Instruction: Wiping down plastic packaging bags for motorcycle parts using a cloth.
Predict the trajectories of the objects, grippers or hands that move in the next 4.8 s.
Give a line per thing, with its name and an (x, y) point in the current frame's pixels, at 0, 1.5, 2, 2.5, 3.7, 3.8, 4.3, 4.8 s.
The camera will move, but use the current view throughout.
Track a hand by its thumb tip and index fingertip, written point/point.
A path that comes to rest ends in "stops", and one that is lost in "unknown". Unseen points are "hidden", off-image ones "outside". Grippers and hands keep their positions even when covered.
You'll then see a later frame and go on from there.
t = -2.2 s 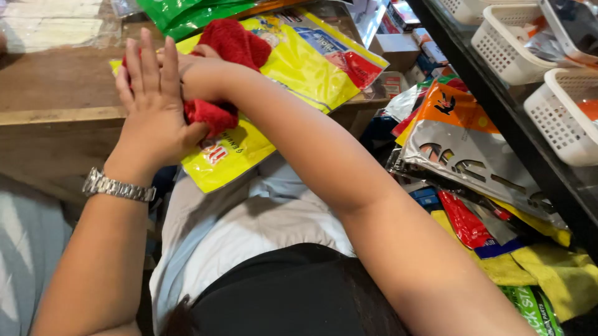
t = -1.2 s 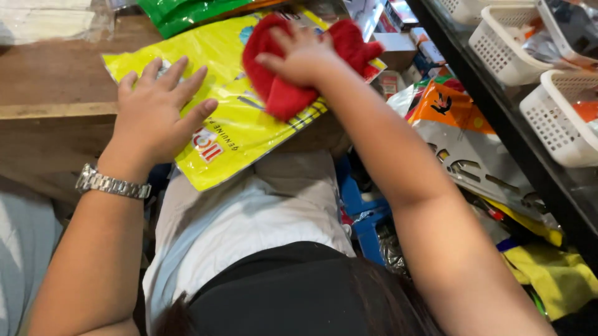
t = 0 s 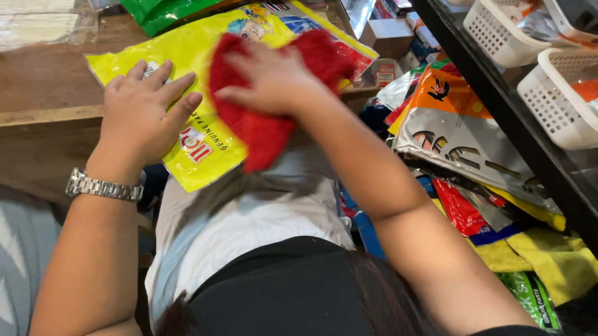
red cloth: (271, 98) (304, 164) (259, 207) (278, 198) (389, 156) (409, 155) (421, 145) (397, 142)
yellow plastic parts bag: (213, 86) (234, 82) (273, 88) (328, 92) (465, 117) (481, 123) (500, 128) (481, 141)
left hand: (197, 100)/(188, 77) (198, 98)/(184, 75) (241, 110)/(220, 84) (282, 118)/(272, 89) (203, 56)/(196, 26) (206, 67)/(204, 39) (215, 72)/(209, 55) (216, 73)/(212, 57)
right hand: (225, 95)/(232, 58) (326, 133)/(320, 128) (251, 161)/(238, 150) (293, 152)/(285, 141) (444, 135)/(439, 128) (467, 134)/(461, 122) (489, 147)/(474, 125) (379, 151)/(424, 145)

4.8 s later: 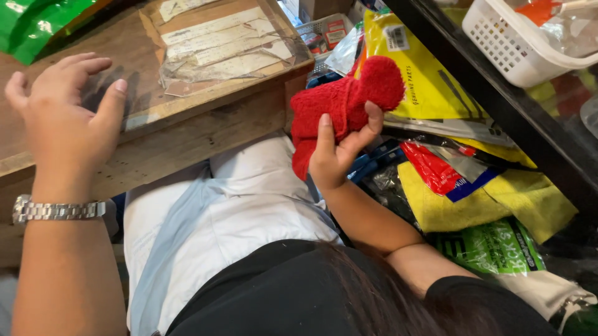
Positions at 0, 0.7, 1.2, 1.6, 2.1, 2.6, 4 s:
red cloth: (341, 107) (331, 96) (331, 93) (360, 53) (218, 73) (215, 81) (257, 45)
green and silver TTGR plastic bag: (39, 21) (52, 11) (36, 68) (128, 58) (179, 93) (183, 99) (178, 95)
left hand: (116, 83)/(105, 66) (109, 45)/(41, 1) (160, 129)/(125, 83) (129, 176)/(145, 156) (123, 157)/(138, 134) (140, 100)/(120, 68) (140, 90)/(83, 41)
right hand: (326, 122)/(368, 103) (323, 121)/(355, 88) (322, 119)/(353, 88) (345, 94)/(384, 54) (182, 74)/(176, 43) (173, 91)/(148, 57) (215, 16)/(229, 11)

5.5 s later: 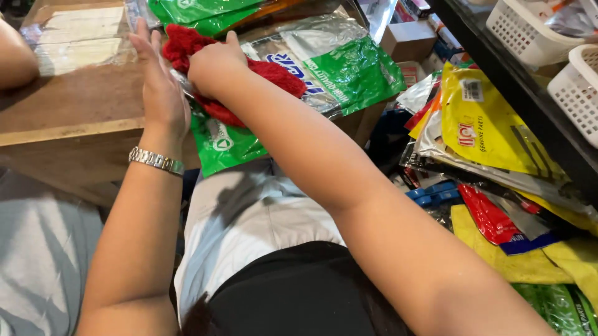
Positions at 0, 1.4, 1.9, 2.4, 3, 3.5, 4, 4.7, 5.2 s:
red cloth: (238, 79) (369, 80) (264, 106) (274, 106) (342, 54) (257, 91) (330, 66) (357, 72) (353, 58)
green and silver TTGR plastic bag: (290, 82) (281, 96) (291, 89) (282, 94) (271, 91) (289, 83) (271, 96) (278, 93) (280, 92)
left hand: (129, 48)/(142, 16) (258, 94)/(241, 66) (197, 43)/(216, 54) (161, 39)/(187, 29) (171, 43)/(198, 34) (178, 44)/(201, 32) (223, 70)/(224, 53) (252, 95)/(239, 69) (253, 98)/(240, 71)
right hand: (199, 73)/(208, 75) (349, 60)/(370, 55) (206, 144)/(213, 92) (268, 91)/(273, 118) (310, 46)/(319, 30) (202, 91)/(201, 62) (300, 52)/(312, 24) (335, 72)/(333, 45) (325, 59)/(337, 25)

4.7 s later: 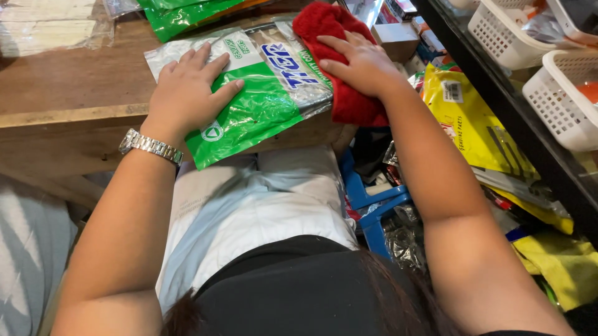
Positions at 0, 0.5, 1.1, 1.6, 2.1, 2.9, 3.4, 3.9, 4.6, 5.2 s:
red cloth: (346, 65) (341, 51) (238, 94) (225, 93) (299, 51) (237, 102) (234, 111) (226, 117) (217, 105) (225, 116)
green and silver TTGR plastic bag: (266, 84) (269, 82) (274, 71) (264, 69) (249, 88) (273, 72) (283, 69) stops
left hand: (239, 84)/(225, 56) (240, 87)/(226, 58) (136, 25)/outside (122, 18)/outside (194, 55)/(177, 22) (168, 42)/(153, 11) (34, 37)/outside (210, 76)/(199, 42) (217, 62)/(207, 46) (186, 60)/(191, 48)
right hand: (325, 64)/(323, 37) (314, 50)/(326, 16) (181, 100)/(181, 70) (173, 99)/(173, 62) (303, 34)/(309, 10) (195, 120)/(193, 95) (210, 119)/(197, 80) (201, 95)/(206, 71) (199, 109)/(203, 72) (192, 113)/(191, 76)

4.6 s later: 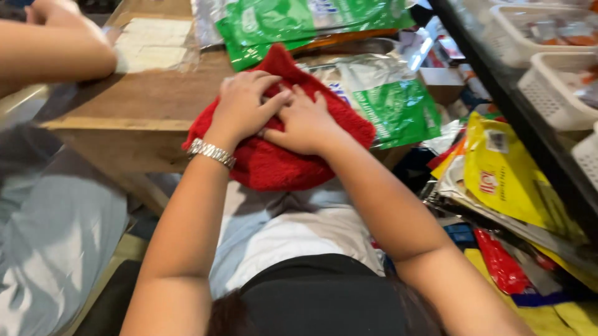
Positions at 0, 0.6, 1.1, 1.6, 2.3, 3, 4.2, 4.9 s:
red cloth: (280, 131) (286, 140) (285, 140) (281, 132) (305, 145) (351, 108) (384, 112) (278, 126)
green and silver TTGR plastic bag: (350, 98) (350, 98) (350, 98) (350, 98) (350, 98) (299, 134) (313, 116) (358, 109)
left hand: (287, 94)/(279, 81) (263, 91)/(267, 82) (244, 77)/(252, 70) (263, 85)/(258, 71) (279, 108)/(295, 76) (283, 112)/(275, 89) (270, 114)/(272, 91) (251, 74)/(236, 55)
right hand: (265, 133)/(272, 102) (259, 135)/(262, 105) (257, 132)/(260, 112) (259, 124)/(264, 99) (284, 117)/(279, 94) (343, 96)/(352, 74) (399, 121)/(374, 93) (248, 131)/(242, 90)

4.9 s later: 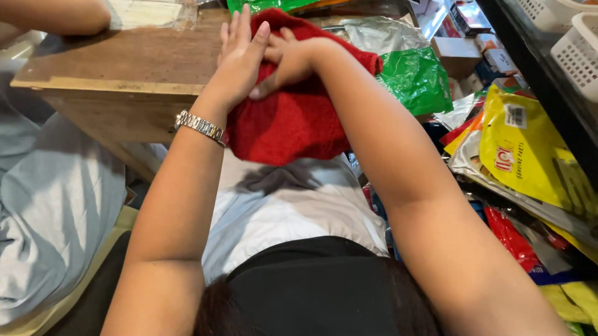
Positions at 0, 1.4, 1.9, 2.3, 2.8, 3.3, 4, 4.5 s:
red cloth: (290, 93) (377, 66) (378, 70) (377, 65) (378, 64) (375, 57) (306, 81) (339, 69)
green and silver TTGR plastic bag: (378, 79) (326, 83) (329, 85) (327, 83) (326, 84) (325, 81) (379, 70) (280, 110)
left hand: (264, 30)/(246, 8) (297, 78)/(282, 49) (299, 80)/(284, 51) (299, 78)/(284, 48) (298, 76)/(283, 48) (298, 75)/(284, 43) (282, 48)/(273, 22) (299, 71)/(282, 47)
right hand: (258, 97)/(251, 50) (371, 28)/(401, 39) (368, 29)/(404, 42) (366, 30)/(384, 15) (370, 22)/(405, 23) (366, 24)/(398, 20) (279, 34)/(308, 45) (325, 48)/(334, 16)

